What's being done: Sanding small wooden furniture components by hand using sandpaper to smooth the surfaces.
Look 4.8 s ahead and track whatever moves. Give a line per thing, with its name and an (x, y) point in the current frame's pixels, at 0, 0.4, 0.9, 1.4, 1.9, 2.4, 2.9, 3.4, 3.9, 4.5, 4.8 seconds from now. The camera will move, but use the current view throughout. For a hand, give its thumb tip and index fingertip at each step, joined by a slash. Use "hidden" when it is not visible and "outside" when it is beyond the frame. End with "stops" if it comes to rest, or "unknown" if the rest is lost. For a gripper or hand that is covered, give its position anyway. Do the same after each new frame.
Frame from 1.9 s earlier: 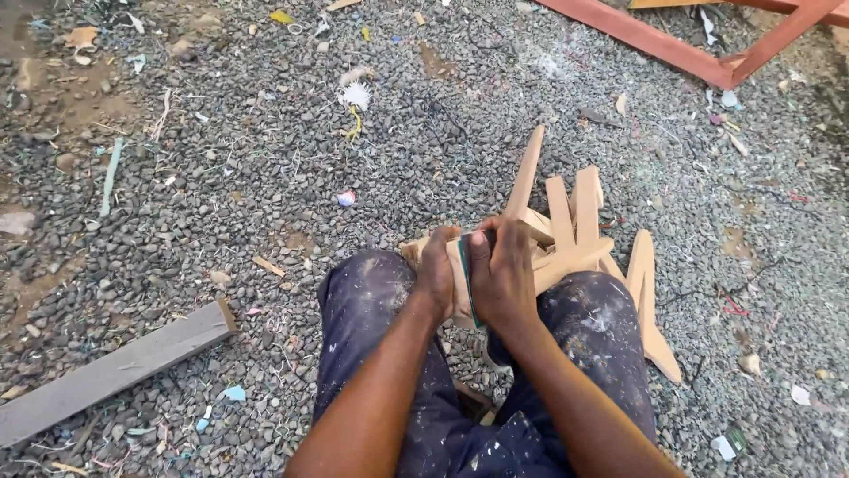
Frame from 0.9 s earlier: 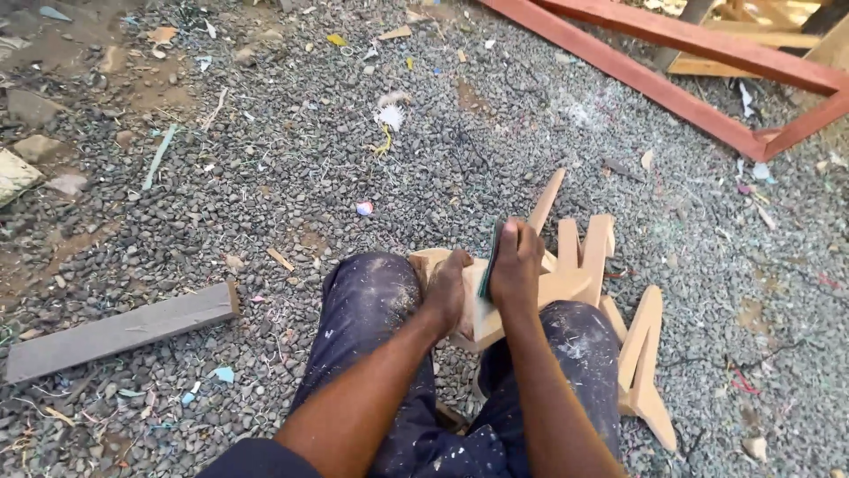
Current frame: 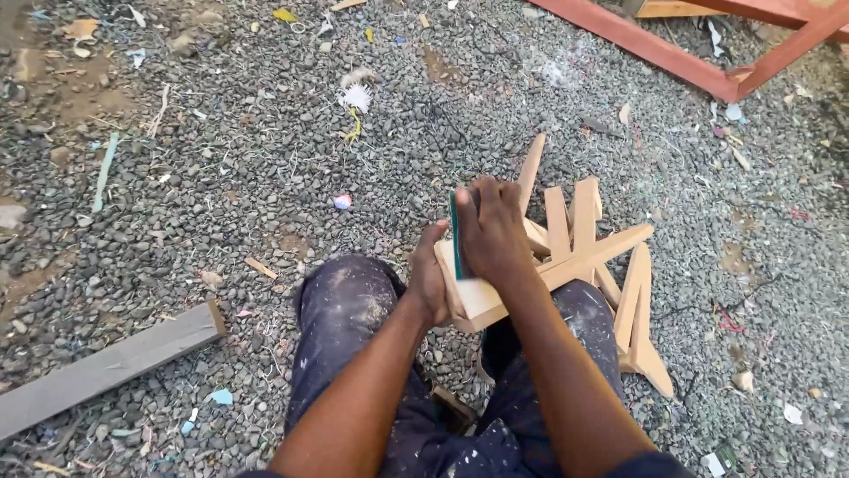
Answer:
V-shaped wooden component with two blocks: (488, 295) (486, 290) (472, 293) (468, 295) (456, 273) (461, 262) (453, 263) (463, 253) stops
folded sandpaper with green backing: (458, 235) (480, 212) (446, 224) (466, 239) (458, 284) (476, 258) (476, 286) (449, 308) (447, 306) (472, 287) (474, 290)
left hand: (441, 221)/(479, 238) (457, 234)/(477, 249) (442, 234)/(453, 246) (449, 243)/(458, 254) (450, 241)/(456, 253) (458, 244)/(467, 260) (451, 222)/(442, 237) (430, 232)/(421, 241) (430, 226)/(438, 237) (425, 241)/(439, 239) (432, 246)/(447, 247)
right hand: (453, 192)/(465, 193) (488, 167)/(499, 179) (448, 203)/(453, 184) (478, 225)/(481, 197) (469, 257)/(470, 231) (479, 244)/(494, 225) (474, 306)/(473, 258) (473, 339)/(452, 276) (463, 347)/(451, 275) (476, 319)/(472, 269) (467, 305)/(478, 264)

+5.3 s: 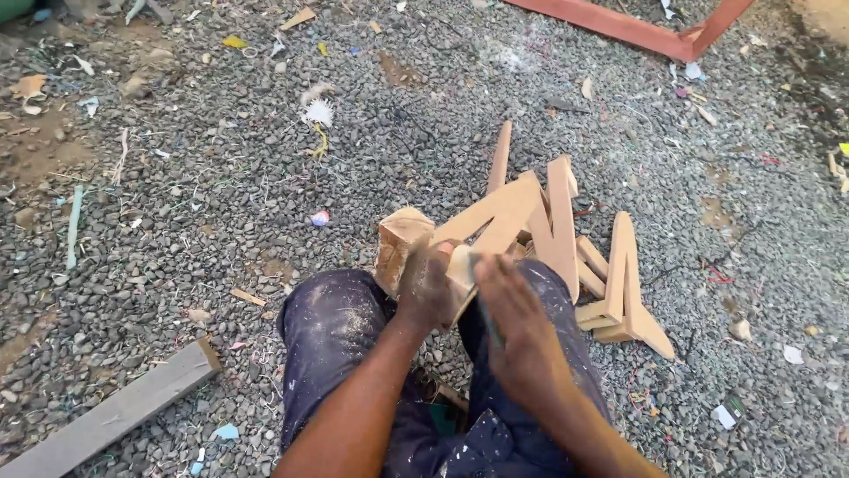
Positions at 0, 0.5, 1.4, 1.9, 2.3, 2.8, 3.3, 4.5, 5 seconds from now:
V-shaped wooden component with two blocks: (458, 234) (464, 235) (455, 226) (448, 252) (448, 234) (440, 236) stops
folded sandpaper with green backing: (484, 299) (504, 320) (499, 330) (504, 322) (502, 312) (498, 312) (499, 330) (509, 299) (507, 295)
left hand: (454, 259)/(457, 244) (464, 268)/(480, 276) (469, 281)/(482, 269) (487, 349)/(503, 300) (508, 329)/(494, 272) (507, 320)/(492, 273) (517, 316)/(490, 286) (501, 323)/(486, 271) (493, 320)/(482, 263)
right hand: (492, 316)/(478, 266) (500, 336)/(495, 290) (487, 351)/(494, 302) (505, 356)/(496, 292) (501, 341)/(499, 281) (475, 333)/(495, 275) (462, 355)/(493, 288) (515, 340)/(507, 262) (511, 335)/(507, 258)

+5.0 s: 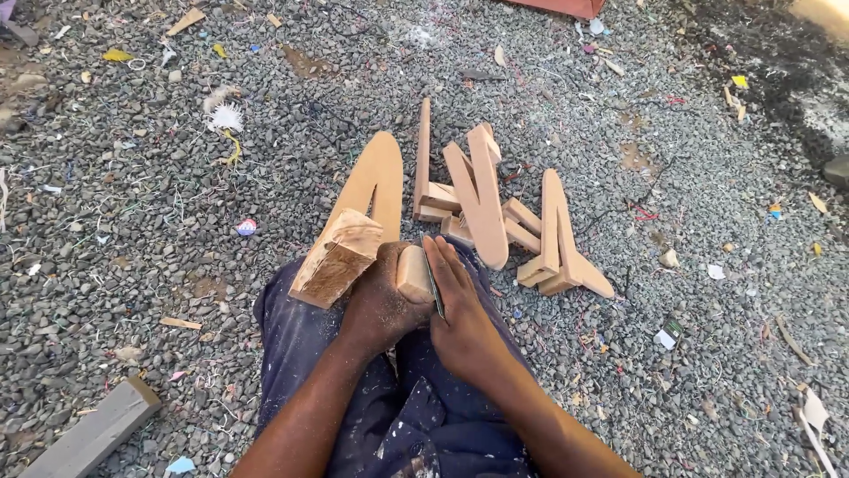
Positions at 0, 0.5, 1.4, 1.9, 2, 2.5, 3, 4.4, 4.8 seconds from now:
folded sandpaper with green backing: (432, 279) (445, 266) (443, 266) (440, 266) (439, 282) (443, 257) (438, 269) (439, 273) (428, 321)
right hand: (444, 316)/(426, 242) (451, 292)/(423, 220) (445, 304)/(427, 228) (446, 293)/(427, 220) (453, 320)/(428, 238) (462, 304)/(429, 224) (453, 300)/(425, 224) (446, 302)/(422, 224) (454, 363)/(410, 281)

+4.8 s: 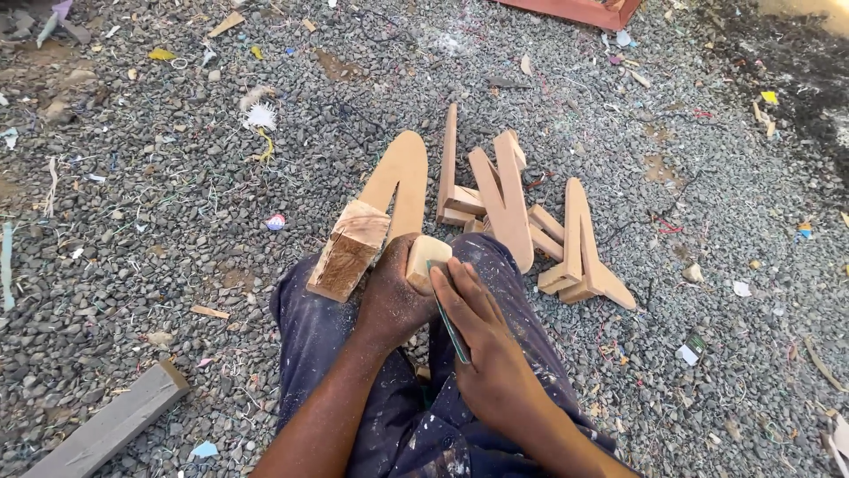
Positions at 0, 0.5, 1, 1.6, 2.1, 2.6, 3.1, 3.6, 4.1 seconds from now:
folded sandpaper with green backing: (448, 312) (447, 291) (452, 278) (448, 278) (442, 270) (436, 262) (445, 305) (442, 282) (439, 259)
left hand: (448, 287)/(425, 244) (458, 295)/(439, 253) (467, 290)/(444, 260) (476, 295)/(457, 255) (471, 291)/(454, 253) (465, 282)/(450, 247) (461, 278)/(446, 246) (455, 278)/(441, 249) (463, 289)/(443, 249)
right hand: (473, 355)/(433, 272) (470, 321)/(435, 255) (458, 311)/(442, 243) (411, 298)/(438, 235) (436, 314)/(439, 261) (404, 274)/(428, 214) (421, 309)/(439, 255) (436, 306)/(444, 258) (442, 289)/(450, 242)

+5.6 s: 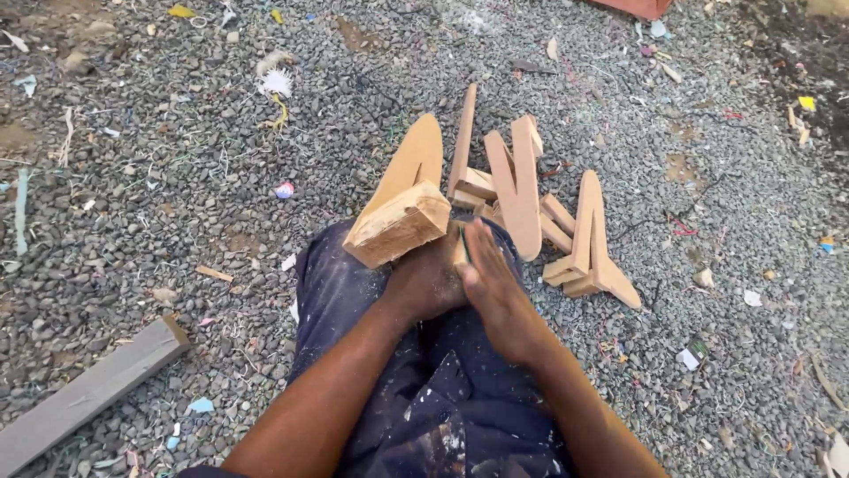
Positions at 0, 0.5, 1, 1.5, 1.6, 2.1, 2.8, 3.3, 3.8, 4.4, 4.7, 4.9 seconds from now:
V-shaped wooden component with two blocks: (403, 202) (409, 202) (425, 195) (431, 192) (427, 193) (426, 192) (426, 199) (420, 199) (418, 201) (421, 204) (419, 200) (423, 197)
folded sandpaper with green backing: (464, 247) (516, 247) (514, 267) (498, 234) (489, 240) (481, 234) (476, 239) (492, 246) (484, 234) hidden hidden hidden
left hand: (487, 269)/(466, 242) (490, 285)/(471, 230) (484, 290)/(472, 232) (481, 293)/(471, 233) (483, 292)/(469, 233) (481, 293)/(466, 236) (487, 289)/(470, 236) (462, 252)/(469, 232) (449, 235)/(467, 230) (449, 236)/(466, 235) (452, 239)/(465, 240) (455, 242)/(466, 238)
right hand: (466, 270)/(470, 225) (576, 234)/(532, 203) (541, 259)/(545, 230) (482, 235)/(497, 216) (456, 247)/(484, 220) (455, 228)/(485, 206) (474, 220)/(486, 209) (497, 201)/(471, 225) (469, 234)/(476, 222) (472, 219)/(455, 227) (462, 234)/(448, 236) (479, 187)/(482, 211)

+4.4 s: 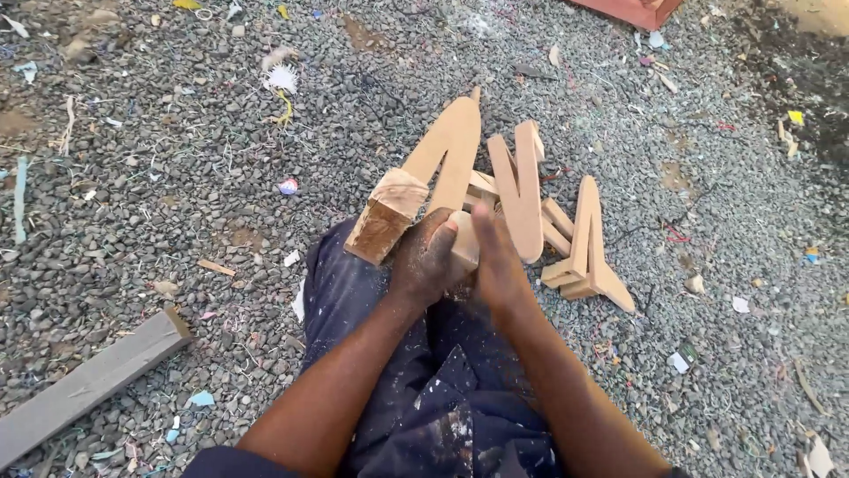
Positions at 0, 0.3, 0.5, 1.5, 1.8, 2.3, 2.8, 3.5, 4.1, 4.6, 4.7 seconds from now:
V-shaped wooden component with two blocks: (424, 189) (422, 185) (426, 182) (431, 185) (432, 181) (444, 181) (435, 180) (434, 184) (437, 178) stops
folded sandpaper with green backing: hidden hidden hidden (484, 222) (488, 233) (451, 212) (478, 215) (462, 220) (480, 231) (485, 236) (495, 203)
left hand: (453, 221)/(468, 221) (455, 224)/(468, 226) (458, 228)/(468, 225) (446, 236)/(469, 229) (442, 240)/(460, 236) (443, 240)/(460, 228) (431, 242)/(451, 233) (431, 244)/(450, 235) (454, 249)/(453, 232) (441, 232)/(459, 224) (441, 232)/(456, 223)
right hand: (478, 202)/(458, 212) (468, 218)/(451, 222) (485, 171)/(485, 198) (476, 188)/(475, 194) (487, 245)/(485, 246) (460, 223)/(460, 247) (489, 228)/(504, 266) (469, 222)/(484, 261) (472, 220)/(495, 200) (467, 234)/(493, 206) (469, 220)/(495, 190)

